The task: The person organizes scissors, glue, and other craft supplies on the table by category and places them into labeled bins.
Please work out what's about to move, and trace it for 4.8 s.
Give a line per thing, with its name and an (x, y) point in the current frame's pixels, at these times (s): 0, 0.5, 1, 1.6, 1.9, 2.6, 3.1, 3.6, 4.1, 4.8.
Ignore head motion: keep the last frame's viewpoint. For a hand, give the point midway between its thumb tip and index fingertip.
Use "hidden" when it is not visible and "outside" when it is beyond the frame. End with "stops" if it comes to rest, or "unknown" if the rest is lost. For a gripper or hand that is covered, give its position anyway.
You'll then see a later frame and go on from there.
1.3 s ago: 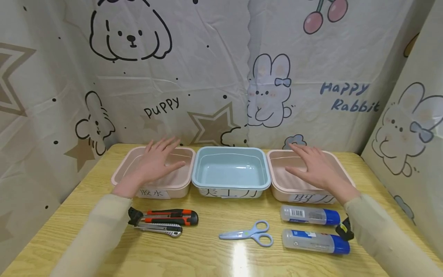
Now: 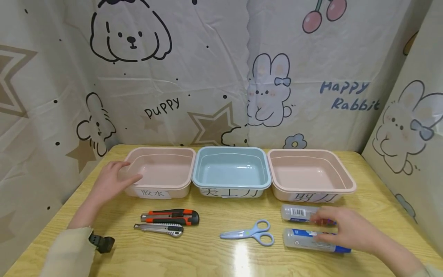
clear glue bottle with blue cap: (314, 241) (314, 239) (311, 238) (274, 216) (242, 205) (194, 175) (175, 171) (162, 174) (162, 179) (160, 180)
right hand: (308, 228) (310, 239) (307, 235) (272, 213) (244, 201) (200, 175) (178, 168) (164, 170) (168, 175) (188, 177)

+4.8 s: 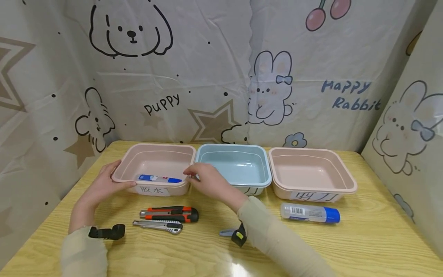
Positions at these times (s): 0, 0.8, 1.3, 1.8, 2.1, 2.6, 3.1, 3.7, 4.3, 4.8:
clear glue bottle with blue cap: (310, 213) (310, 213) (310, 213) (309, 213) (309, 212) (306, 212) (292, 203) (247, 177) (203, 162) (178, 160)
right hand: (188, 175) (243, 180) (281, 195) (305, 207) (308, 212) (306, 215) (293, 203) (252, 174) (210, 161) (185, 159)

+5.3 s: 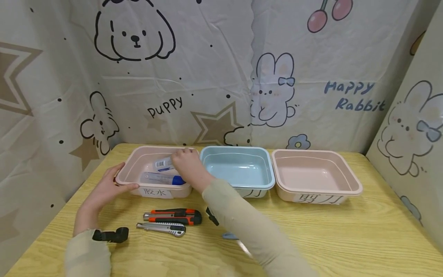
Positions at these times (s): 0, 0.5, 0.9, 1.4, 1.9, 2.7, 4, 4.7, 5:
orange and black utility knife: (173, 217) (173, 217) (173, 217) (173, 217) (173, 217) (173, 217) (207, 184) (236, 171) (238, 171)
right hand: (178, 159) (174, 167) (175, 164) (179, 173) (189, 192) (186, 219) (222, 182) (244, 170) (245, 170)

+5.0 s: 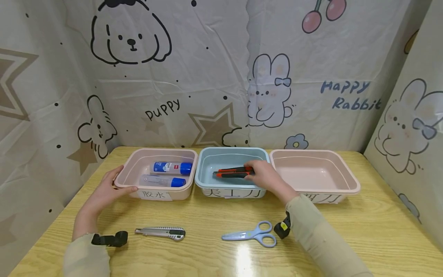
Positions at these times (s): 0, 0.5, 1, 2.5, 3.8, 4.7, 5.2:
silver utility knife: (161, 232) (161, 232) (161, 232) (161, 232) (229, 169) (237, 174) (238, 174)
right hand: (243, 171) (243, 170) (211, 180) (181, 228) (237, 172) (243, 169) (265, 161)

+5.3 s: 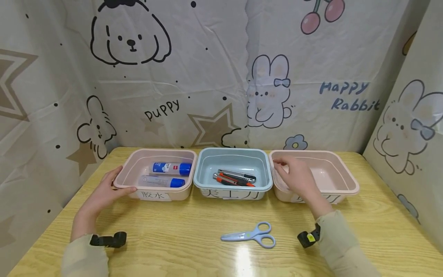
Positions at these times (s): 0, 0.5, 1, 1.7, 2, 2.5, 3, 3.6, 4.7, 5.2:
light blue scissors: (251, 235) (251, 235) (251, 235) (251, 235) (251, 235) (252, 234) (259, 229) (287, 214) (308, 173) (305, 172)
right hand: (272, 162) (306, 164) (328, 167) (337, 177) stops

